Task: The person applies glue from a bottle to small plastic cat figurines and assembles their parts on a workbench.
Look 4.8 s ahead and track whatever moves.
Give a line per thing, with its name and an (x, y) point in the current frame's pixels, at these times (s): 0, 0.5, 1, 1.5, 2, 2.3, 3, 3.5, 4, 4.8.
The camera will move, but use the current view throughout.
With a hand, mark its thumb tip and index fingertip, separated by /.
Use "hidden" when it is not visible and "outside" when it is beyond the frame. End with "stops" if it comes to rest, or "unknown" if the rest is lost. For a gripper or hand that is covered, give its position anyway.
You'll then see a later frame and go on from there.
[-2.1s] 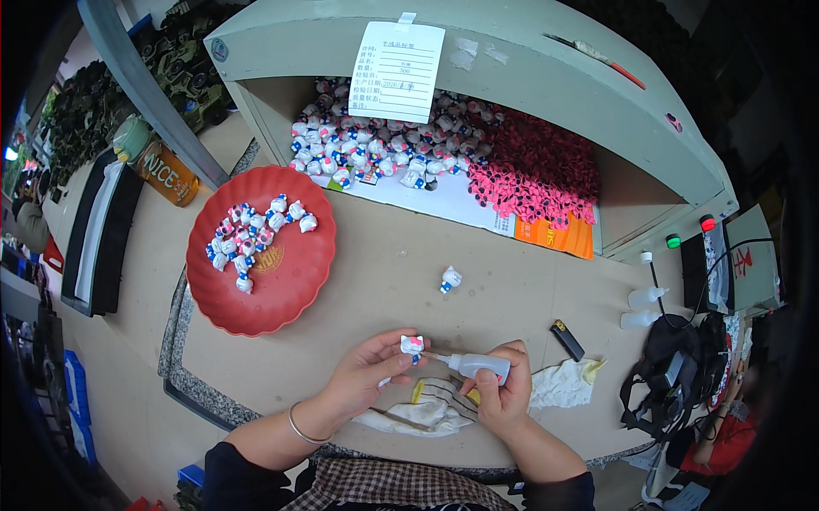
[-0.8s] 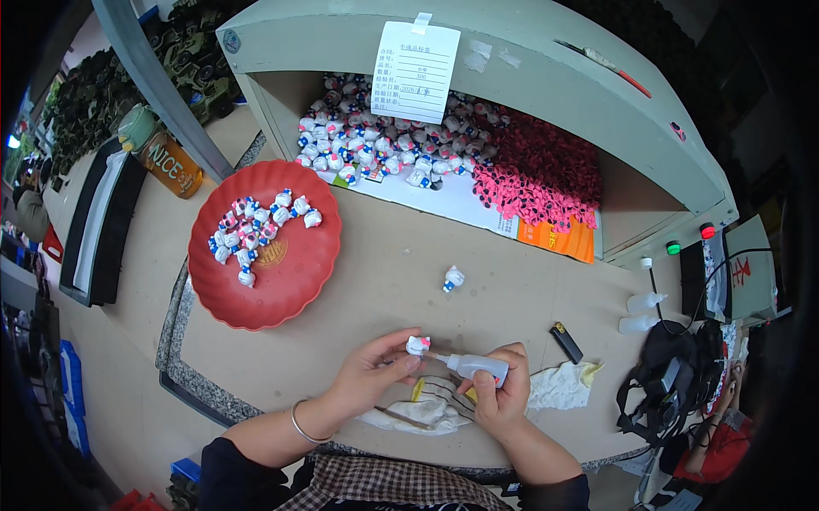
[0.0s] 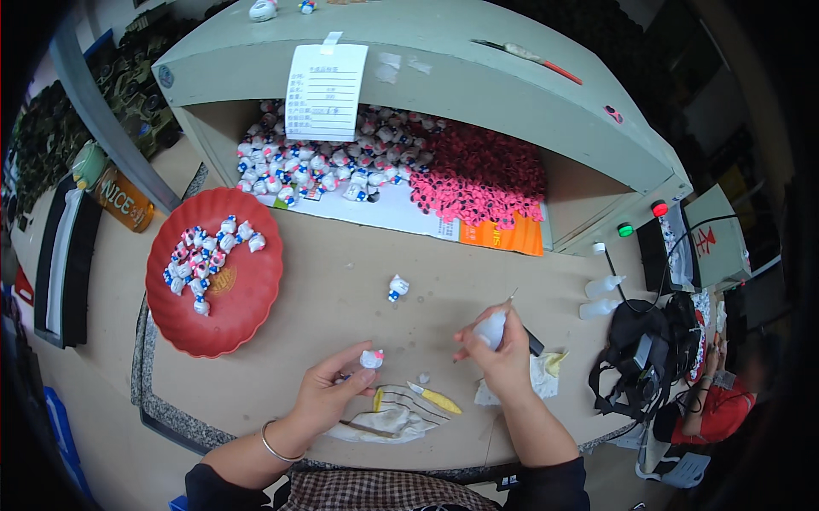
translucent glue bottle: (491, 328) (492, 242) (461, 338) (455, 361) (453, 371) (438, 375) (424, 372) (431, 358) (444, 330) (463, 322)
white cat figurine: (371, 359) (367, 358) (385, 369) (379, 362) (380, 362) (383, 365) (382, 369) (288, 309) hidden hidden
white cat figurine: hidden hidden hidden hidden (354, 381) (357, 381) (323, 367) (297, 355) (385, 335) (385, 335)
small pink plastic part: hidden hidden (417, 348) (416, 358) (407, 362) (391, 378) (389, 370) (290, 307) hidden hidden
handful of white cat figurines: hidden hidden hidden hidden hidden hidden hidden hidden (359, 184) (379, 199)
left hand: (368, 375)/(368, 344) (363, 372)/(364, 342) (378, 381)/(384, 351) (374, 378)/(379, 350) (378, 378)/(380, 348) (381, 381)/(383, 352) (377, 379)/(386, 356) (301, 331)/(313, 309) (379, 303)/(364, 251) (391, 195)/(382, 184)
right hand: (471, 330)/(481, 315) (493, 246)/(498, 235) (432, 348)/(431, 342) (422, 363)/(420, 349) (418, 371)/(423, 366) (403, 383)/(410, 371) (392, 376)/(396, 366) (402, 361)/(409, 342) (429, 336)/(434, 318) (446, 326)/(452, 302)

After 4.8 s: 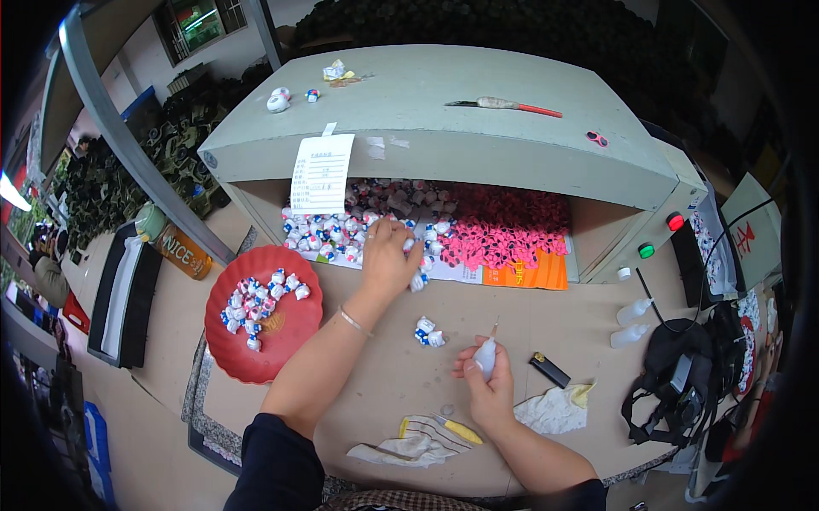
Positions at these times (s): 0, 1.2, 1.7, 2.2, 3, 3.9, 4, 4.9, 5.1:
translucent glue bottle: (485, 358) (445, 298) (479, 371) (484, 373) (470, 401) (470, 398) (469, 398) (466, 405) (472, 402)
handful of white cat figurines: (407, 250) (417, 333) stops
white cat figurine: hidden hidden (392, 346) (404, 392) (405, 384) stops
left hand: (418, 246)/(409, 237) (394, 327)/(396, 305) (390, 356)/(392, 337) (398, 400)/(408, 375) stops
right hand: (468, 362)/(476, 340) (437, 312)/(438, 286) (465, 380)/(475, 350) (484, 377)/(484, 362) (468, 405)/(476, 391) (468, 401)/(475, 389) (466, 401)/(474, 389) (459, 410)/(472, 395) (465, 406)/(477, 394)

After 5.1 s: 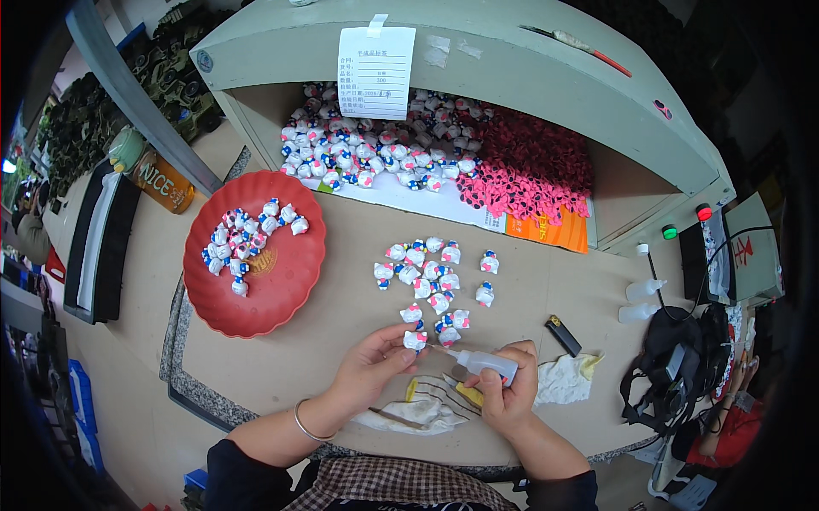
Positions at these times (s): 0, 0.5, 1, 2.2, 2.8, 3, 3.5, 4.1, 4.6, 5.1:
translucent glue bottle: (489, 365) (485, 365) (477, 371) (499, 233) (537, 283) (482, 360) (495, 371) (477, 368) (468, 360) (464, 367)
white cat figurine: (415, 341) (420, 343) (417, 342) (417, 344) (414, 349) (437, 368) (423, 348) (428, 353) stops
small pink plastic part: hidden hidden hidden hidden (499, 281) (456, 348) (449, 361) (435, 362) stops
left hand: (409, 354)/(414, 325) (413, 357)/(417, 327) (413, 358)/(417, 327) (412, 359)/(415, 331) (409, 363)/(416, 336) (425, 378)/(439, 349) (418, 363)/(422, 334) (420, 371)/(425, 342) (417, 367)/(426, 341) (418, 363)/(432, 341)
right hand: (481, 370)/(495, 357) (477, 368)/(490, 355) (470, 374)/(485, 360) (497, 242)/(499, 221) (504, 289)/(509, 285) (457, 353)/(459, 350) (458, 366)/(459, 357) (441, 364)/(454, 355) (433, 364)/(437, 349) (431, 365)/(436, 354)

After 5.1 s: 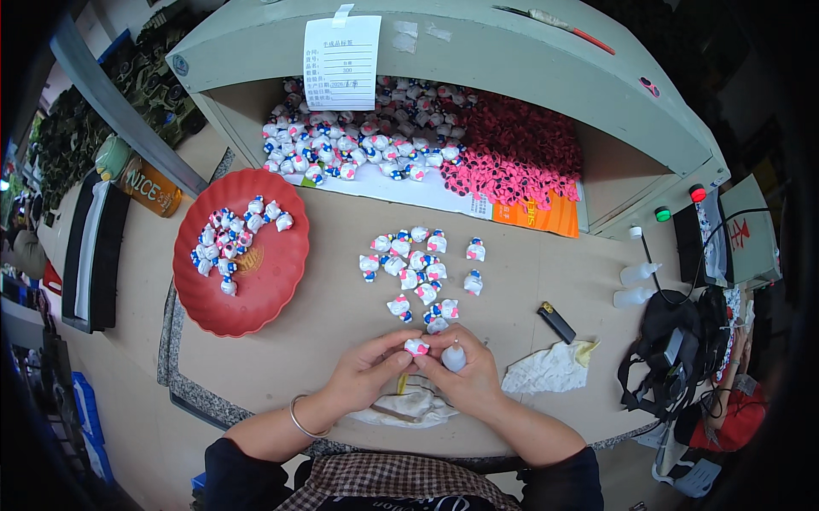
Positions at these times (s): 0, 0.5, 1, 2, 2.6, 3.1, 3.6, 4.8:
translucent glue bottle: (454, 358) (474, 345) (482, 323) (478, 355) stops
white cat figurine: (416, 347) (284, 270) hidden hidden hidden hidden hidden hidden
small pink plastic part: (421, 349) (288, 266) hidden hidden hidden hidden hidden hidden
left hand: (407, 355)/(420, 332) (311, 302)/(316, 271) (397, 274)/(390, 241) (389, 339)/(409, 329) (387, 339)/(400, 320) (386, 342)/(399, 321) (393, 350)/(404, 322) (398, 355)/(403, 324)
right hand: (421, 357)/(426, 345) (443, 345)/(453, 317) (464, 332)/(473, 301) (493, 362)/(497, 342) (476, 360)/(483, 345) stops

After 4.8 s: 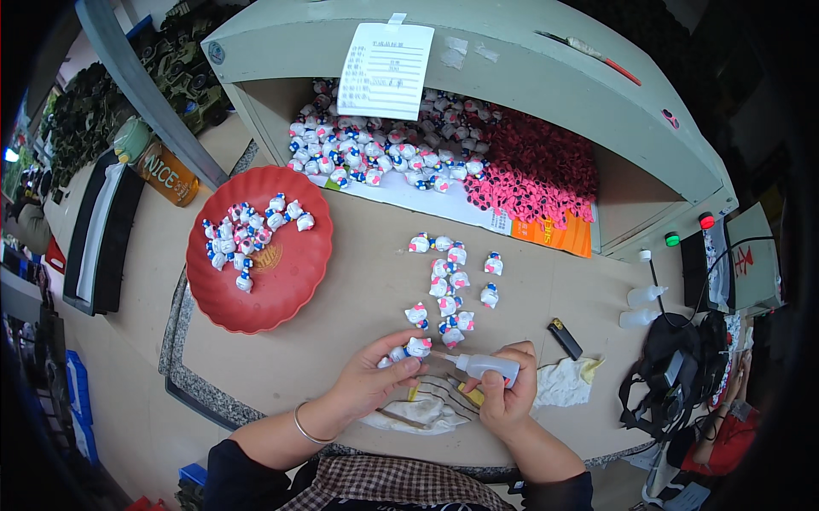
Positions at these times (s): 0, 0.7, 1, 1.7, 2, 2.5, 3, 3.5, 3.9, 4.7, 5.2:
translucent glue bottle: (489, 368) (486, 375) (513, 341) (493, 227) (527, 305) (502, 368) (474, 368) (470, 365) (467, 371) (483, 343) (477, 358)
white cat figurine: (418, 347) (416, 348) (415, 346) (414, 350) (419, 354) (427, 354) (428, 360) (426, 359) (427, 359) (292, 282) hidden
small pink plastic part: hidden hidden hidden hidden (492, 286) (459, 358) (434, 369) (434, 361) (433, 361) (293, 278) hidden
white cat figurine: (398, 354) (395, 355) (396, 353) (394, 355) (397, 359) (403, 361) (405, 365) (406, 362) (408, 362) (340, 310) (419, 358)
white cat figurine: (384, 363) (381, 364) (382, 362) (380, 364) (382, 367) (390, 369) (392, 375) (389, 371) (389, 368) (338, 336) (389, 366)
left hand: (412, 363)/(418, 332) (411, 364)/(415, 334) (410, 362)/(415, 332) (407, 364)/(413, 335) (411, 367)/(418, 338) (421, 369)/(427, 341) (421, 374)/(431, 346) (420, 372)/(433, 347) (415, 369)/(430, 344) (332, 297)/(345, 281) (421, 370)/(426, 336)
right hand: (485, 371)/(494, 359) (478, 377)/(492, 365) (509, 351)/(519, 336) (497, 232)/(503, 221) (496, 310)/(493, 293) (465, 365)/(469, 358) (442, 372)/(448, 363) (437, 369)/(441, 352) (436, 372)/(440, 359) (466, 352)/(474, 323) (462, 367)/(475, 325)

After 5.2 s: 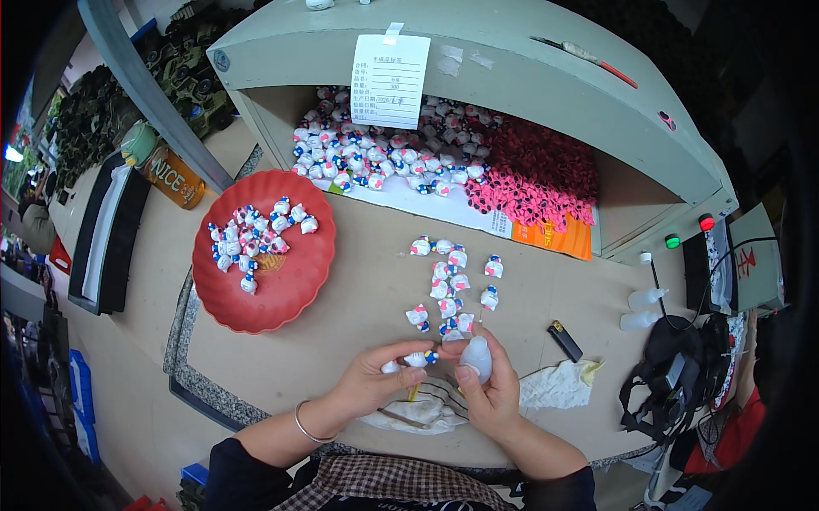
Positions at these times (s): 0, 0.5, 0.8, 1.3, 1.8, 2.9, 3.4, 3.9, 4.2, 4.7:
translucent glue bottle: (476, 359) (446, 393) (517, 365) (522, 339) (529, 334) (494, 371) stops
white cat figurine: (420, 359) (413, 356) (419, 359) (490, 337) stops
white cat figurine: (417, 317) (417, 317) (417, 317) (417, 317) (422, 322) (414, 344) stops
left hand: (421, 371)/(427, 338) (409, 367)/(421, 332) (405, 365)/(419, 343) (409, 356)/(417, 343) (421, 331)/(429, 310) (409, 359)/(416, 330) stops
right hand: (462, 368)/(475, 327) (434, 397)/(443, 368) (507, 377)/(510, 347) (531, 345)/(521, 321) (520, 343)/(527, 317) (493, 377)/(502, 358) (487, 373)/(499, 357) (487, 372)/(497, 359) stops

